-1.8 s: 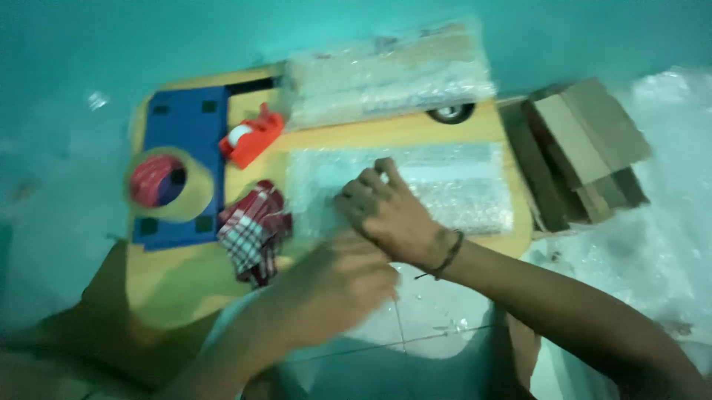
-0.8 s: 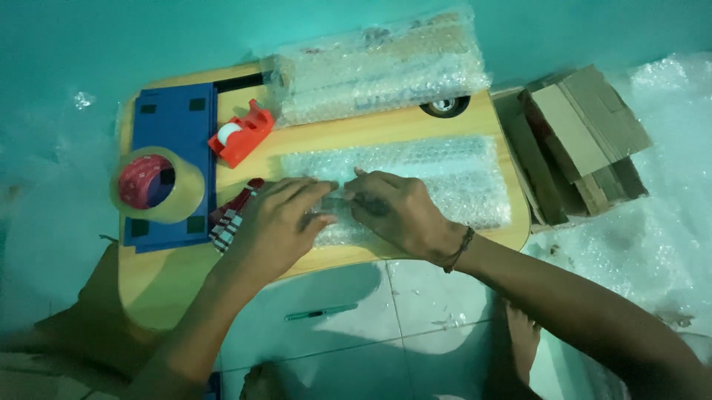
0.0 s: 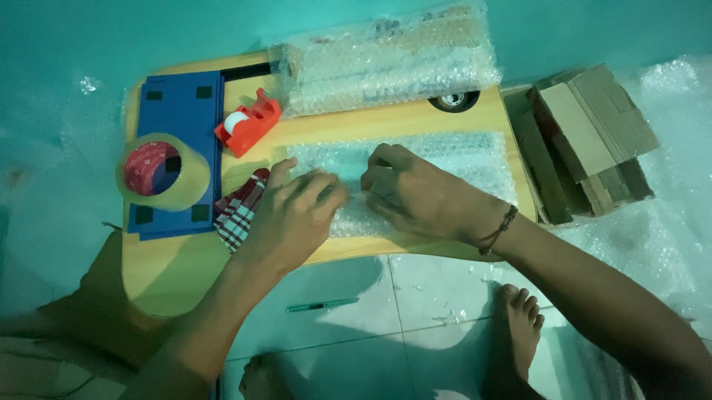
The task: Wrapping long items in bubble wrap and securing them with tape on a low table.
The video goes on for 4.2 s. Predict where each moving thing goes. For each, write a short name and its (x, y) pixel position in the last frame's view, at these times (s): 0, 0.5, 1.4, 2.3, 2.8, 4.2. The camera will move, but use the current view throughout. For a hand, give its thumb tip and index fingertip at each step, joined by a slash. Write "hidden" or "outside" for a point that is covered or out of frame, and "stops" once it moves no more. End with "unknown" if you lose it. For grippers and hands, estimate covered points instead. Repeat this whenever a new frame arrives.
left hand: (337, 197)/(344, 194) (331, 198)/(349, 190) (348, 191)/(350, 174) (366, 190)/(364, 198) (368, 176)/(354, 181) (335, 157)/(358, 154)
right hand: (372, 208)/(372, 191) (383, 185)/(372, 183) (391, 196)/(370, 175) (386, 167)/(374, 166) (377, 165)/(377, 166) (368, 163)/(373, 162)

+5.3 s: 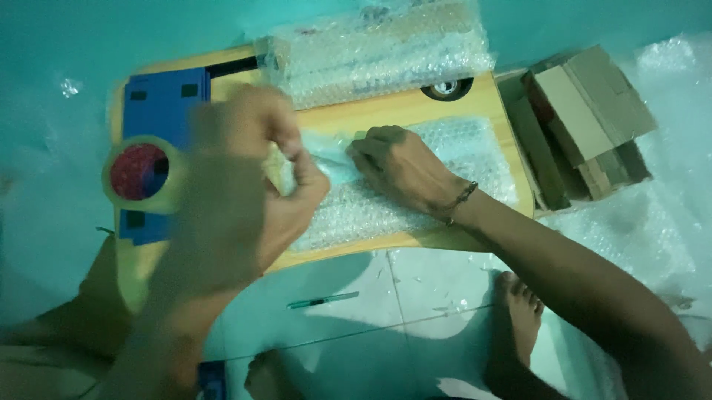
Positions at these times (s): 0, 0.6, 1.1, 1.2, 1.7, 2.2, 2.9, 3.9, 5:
red tape dispenser: (232, 122) (232, 122) (232, 122) (232, 122) (232, 122) (232, 122) (225, 83) (307, 119) (251, 91)
long white item in bubble wrap: (398, 183) (381, 186) stops
left hand: (301, 154)/(296, 127) (366, 324)/(379, 323) (384, 316)/(376, 302) (383, 306)/(381, 308) (397, 338)/(398, 341) (164, 183)/(146, 156) (222, 110)/(195, 85) (295, 161)/(276, 99) (259, 132)/(226, 94)
right hand: (358, 161)/(364, 160) (353, 193)/(346, 178) (377, 263)/(363, 235) (385, 269)/(374, 248) (432, 99)/(451, 19) (421, 88)/(424, 43) (348, 96)/(333, 75) (396, 139)/(418, 129) (444, 82)/(442, 87)

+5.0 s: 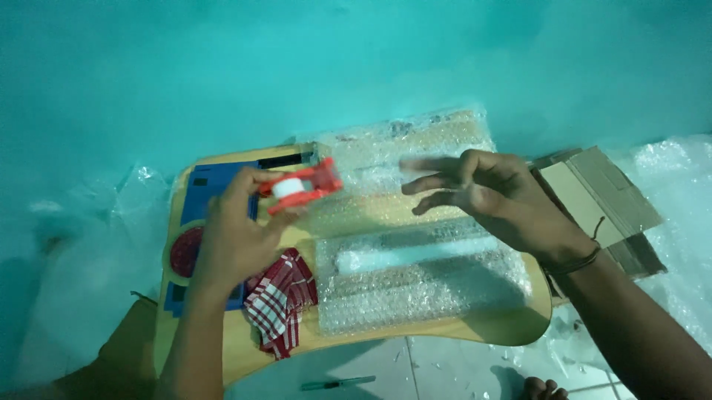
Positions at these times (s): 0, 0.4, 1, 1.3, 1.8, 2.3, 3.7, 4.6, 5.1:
red tape dispenser: (300, 187) (267, 185) (264, 199) stops
short strip of clear tape: (458, 193) (417, 197) (364, 220) (297, 192) (282, 193) (289, 252) (338, 311) hidden hidden
left hand: (300, 217)/(276, 184) (274, 202)/(242, 194) (355, 220)/(351, 222) (294, 197)/(283, 192) (270, 204)/(259, 194) (281, 258)/(275, 257) (332, 344)/(330, 334) (346, 362)/(313, 342) (309, 329)/(296, 306)
right hand: (472, 202)/(468, 201) (424, 201)/(415, 199) (383, 230)/(369, 221) (367, 164)/(365, 148) (356, 194)/(353, 182) (376, 298)/(364, 284) (335, 297)/(337, 277) (334, 290)/(341, 273) (338, 278)/(359, 284)

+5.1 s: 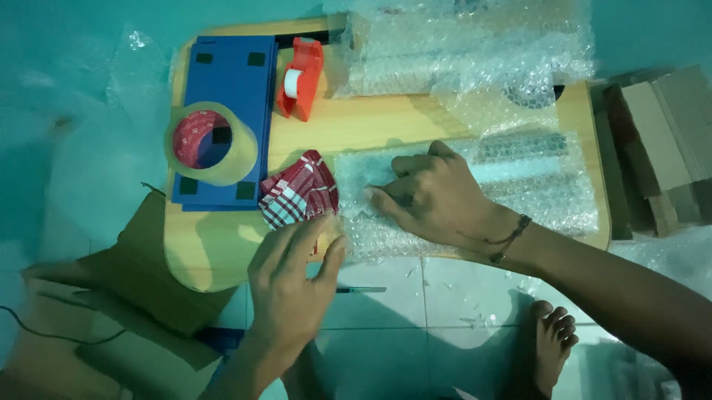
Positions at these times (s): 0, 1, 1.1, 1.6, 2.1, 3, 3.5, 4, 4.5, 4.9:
short strip of clear tape: hidden (369, 202) (367, 207) (351, 204) (362, 196) (352, 211) (368, 217) (364, 215) (365, 221) hidden
left hand: (338, 245)/(327, 218) (342, 231)/(365, 210) (355, 233)/(364, 220) (337, 216)/(340, 197) (351, 200)/(358, 187) (342, 232)/(349, 208) (355, 232)/(365, 223) (364, 241)/(369, 231) (364, 252)/(369, 234) (371, 274)/(366, 237)
right hand: (375, 194)/(397, 204) (384, 219)/(372, 192) (384, 221)/(372, 189) (387, 211)/(368, 187) (382, 214)/(370, 186) (384, 217)/(371, 184) (386, 217)/(372, 186) (370, 214)/(375, 197) (369, 205)/(380, 194) (375, 211)/(370, 190)

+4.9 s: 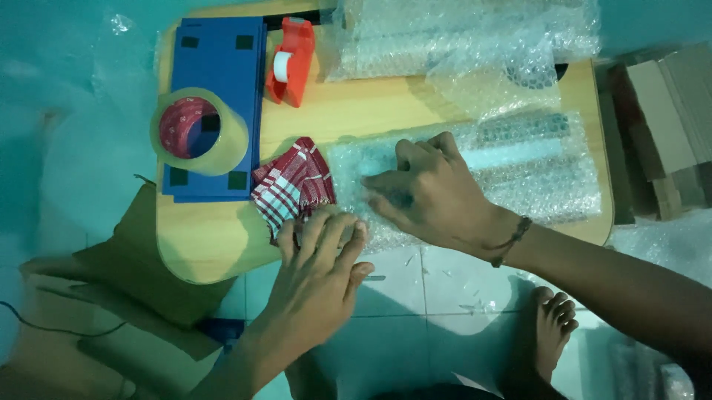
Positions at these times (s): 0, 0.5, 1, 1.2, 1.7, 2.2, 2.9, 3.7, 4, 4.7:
red tape dispenser: (290, 61) (290, 61) (290, 61) (290, 61) (290, 61) (351, 89) (372, 131) (356, 139) (360, 139) (390, 139)
long white item in bubble wrap: (464, 181) (464, 181) (469, 163) (471, 161) (465, 172) stops
left hand: (369, 266)/(364, 228) (356, 223)/(344, 210) (431, 208)/(430, 155) (433, 204)/(432, 162) (330, 92)/(285, 33) (336, 114)/(330, 44) (343, 146)/(373, 100) (317, 157)/(330, 100) (333, 154)/(337, 100) (363, 159)/(366, 98)
right hand: (373, 201)/(368, 180) (467, 125)/(463, 132) (512, 70)/(514, 6) (519, 62)/(516, 22) (538, 59)/outside (471, 98)/(464, 37) (405, 150)/(421, 157) (428, 160)/(453, 164) (427, 166)/(463, 169) (449, 158)/(476, 166)

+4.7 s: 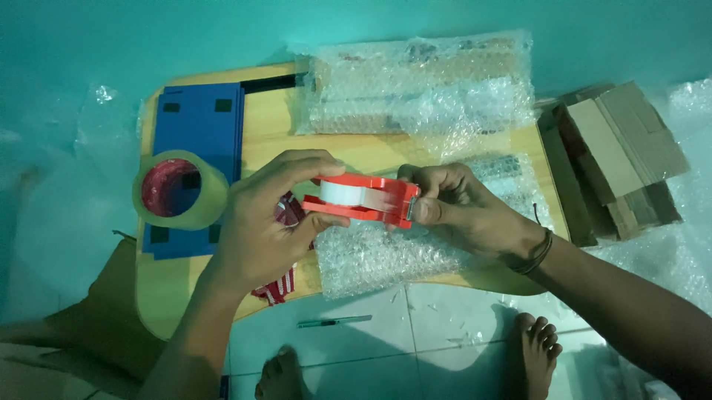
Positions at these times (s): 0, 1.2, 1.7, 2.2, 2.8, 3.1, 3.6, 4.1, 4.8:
red tape dispenser: (362, 200) (312, 139) stops
short strip of clear tape: (413, 207) (411, 183) (418, 181) (418, 200) (418, 226) (418, 231) (413, 232) hidden hidden
left hand: (338, 220)/(336, 170) (326, 176)/(308, 122) (397, 179)/(419, 175) (408, 205)/(417, 205) (407, 244)/(417, 235) (412, 251)/(420, 242) (425, 293)/(414, 239) (397, 271)/(407, 279) (406, 154)/(387, 111)
right hand: (415, 215)/(440, 220) (420, 198)/(407, 181) (423, 197)/(409, 175) (444, 198)/(434, 181) (434, 259)/(423, 213) (431, 260)/(424, 212) (426, 240)/(426, 209) (426, 253)/(418, 202) (492, 111)/(495, 77)

